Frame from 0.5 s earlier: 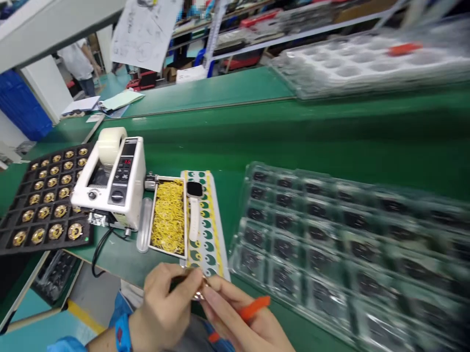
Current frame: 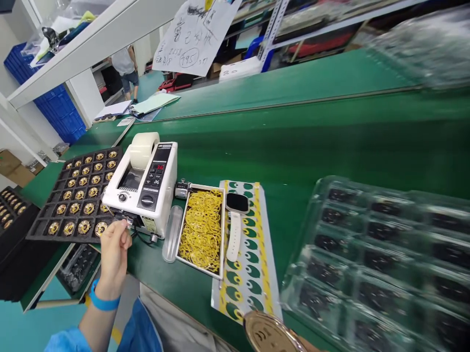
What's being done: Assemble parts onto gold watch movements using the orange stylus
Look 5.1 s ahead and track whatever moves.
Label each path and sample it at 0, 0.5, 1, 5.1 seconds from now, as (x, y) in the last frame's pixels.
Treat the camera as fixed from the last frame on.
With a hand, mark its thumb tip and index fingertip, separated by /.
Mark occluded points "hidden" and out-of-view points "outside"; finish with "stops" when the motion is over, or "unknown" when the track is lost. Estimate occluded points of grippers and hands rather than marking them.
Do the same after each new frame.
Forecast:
gold watch case: (268, 325) (316, 351) hidden hidden
left hand: (125, 219)/(129, 232) (183, 255)/(177, 275) (271, 338)/outside (63, 159)/(63, 158)

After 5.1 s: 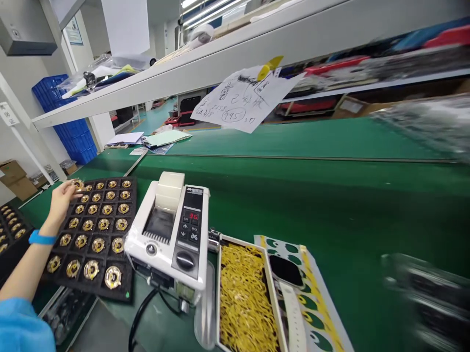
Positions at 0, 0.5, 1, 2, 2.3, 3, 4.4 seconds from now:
gold watch case: (77, 185) outside outside outside outside outside outside
left hand: (79, 183)/(78, 181) outside outside outside outside outside outside/(220, 339)

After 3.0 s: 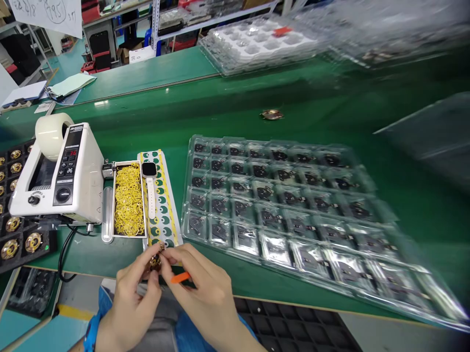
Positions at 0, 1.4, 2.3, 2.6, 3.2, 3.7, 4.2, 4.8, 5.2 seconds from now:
orange stylus: (184, 278) (165, 249) (308, 183) (309, 195) (215, 314) (217, 267) (202, 259) (190, 274) (184, 265)
gold watch case: (155, 261) (112, 251) (132, 258) (142, 260) (172, 261) (164, 252) (161, 253) (157, 254) (151, 261)
small black watch part: hidden hidden (263, 184) (268, 191) (170, 282) (164, 257) (161, 257) hidden hidden
left hand: (155, 270)/(161, 245) (108, 253)/(109, 236) (139, 259)/(132, 243) (147, 265)/(143, 246) (173, 262)/(174, 282) (159, 265)/(155, 232) (159, 266)/(158, 237) (160, 254)/(154, 247) (161, 262)/(160, 266)
right hand: (167, 255)/(161, 260) (143, 242)/(149, 256) (270, 187)/(256, 191) (280, 189)/(262, 195) (198, 307)/(167, 286) (176, 251)/(174, 264) (171, 247)/(168, 261) (167, 251)/(167, 253) (162, 252)/(158, 263)

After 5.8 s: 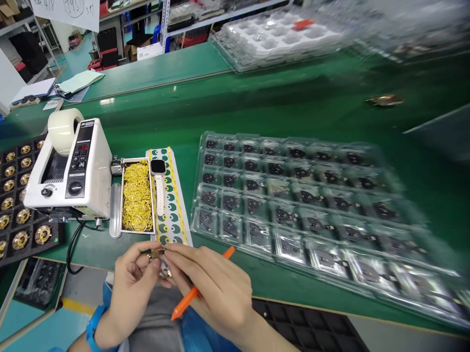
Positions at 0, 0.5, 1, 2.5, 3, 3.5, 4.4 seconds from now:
orange stylus: (202, 284) (201, 285) (203, 284) (206, 286) hidden hidden (217, 275)
gold watch case: (160, 261) (160, 263) (161, 258) (157, 266) hidden hidden (186, 281)
left hand: (163, 258)/(163, 249) (164, 261)/(168, 249) (163, 258)/(162, 256) (162, 264)/(170, 267) (58, 227)/(77, 228) (71, 216)/(73, 233) (176, 273)/(173, 292)
right hand: (172, 260)/(164, 256) (175, 265)/(165, 259) (176, 260)/(171, 262) (168, 267)/(182, 300) unknown

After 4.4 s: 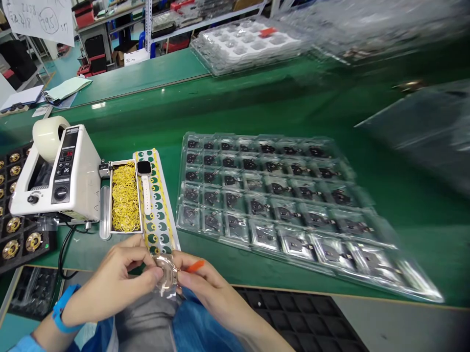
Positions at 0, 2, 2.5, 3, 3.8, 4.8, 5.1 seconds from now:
orange stylus: (195, 267) hidden (257, 209) (202, 279) (193, 294) (233, 289) (193, 291)
gold watch case: (166, 274) hidden (219, 119) stops
gold watch case: hidden outside (9, 271) (128, 231) (145, 246) (143, 253) (150, 256)
left hand: (159, 268)/(156, 287) outside unknown

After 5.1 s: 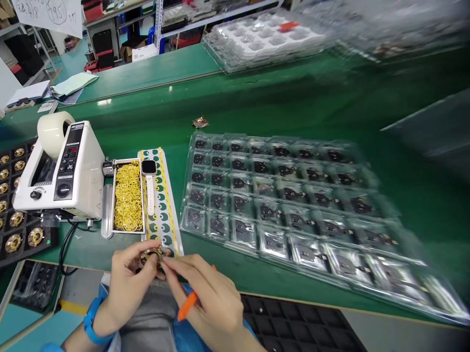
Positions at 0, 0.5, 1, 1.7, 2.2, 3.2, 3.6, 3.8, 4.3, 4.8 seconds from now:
orange stylus: (195, 295) (178, 276) (156, 230) (311, 211) (264, 265) (190, 252) (179, 258) (175, 254) (187, 311) (182, 284)
gold watch case: (153, 258) (154, 255) (126, 256) (140, 251) (160, 245) (156, 250) (154, 249) (153, 253) (146, 263) (148, 259)
small black watch part: hidden hidden hidden (266, 206) (200, 250) (154, 252) hidden hidden hidden hidden
left hand: (160, 254)/(163, 244) (154, 262)/(161, 239) (124, 257)/(127, 239) (147, 256)/(140, 237) (156, 253)/(156, 228) (156, 260)/(157, 235) (157, 247)/(151, 241) (157, 252)/(151, 244) (155, 258)/(139, 261) (150, 258)/(152, 245)
right hand: (170, 265)/(160, 263) (166, 254)/(162, 263) (144, 227)/(148, 238) (291, 209)/(263, 208) (211, 244)/(210, 254) (163, 244)/(164, 259) (161, 245)/(164, 250) (162, 247)/(160, 256) (165, 283)/(146, 280) (159, 259)/(152, 257)

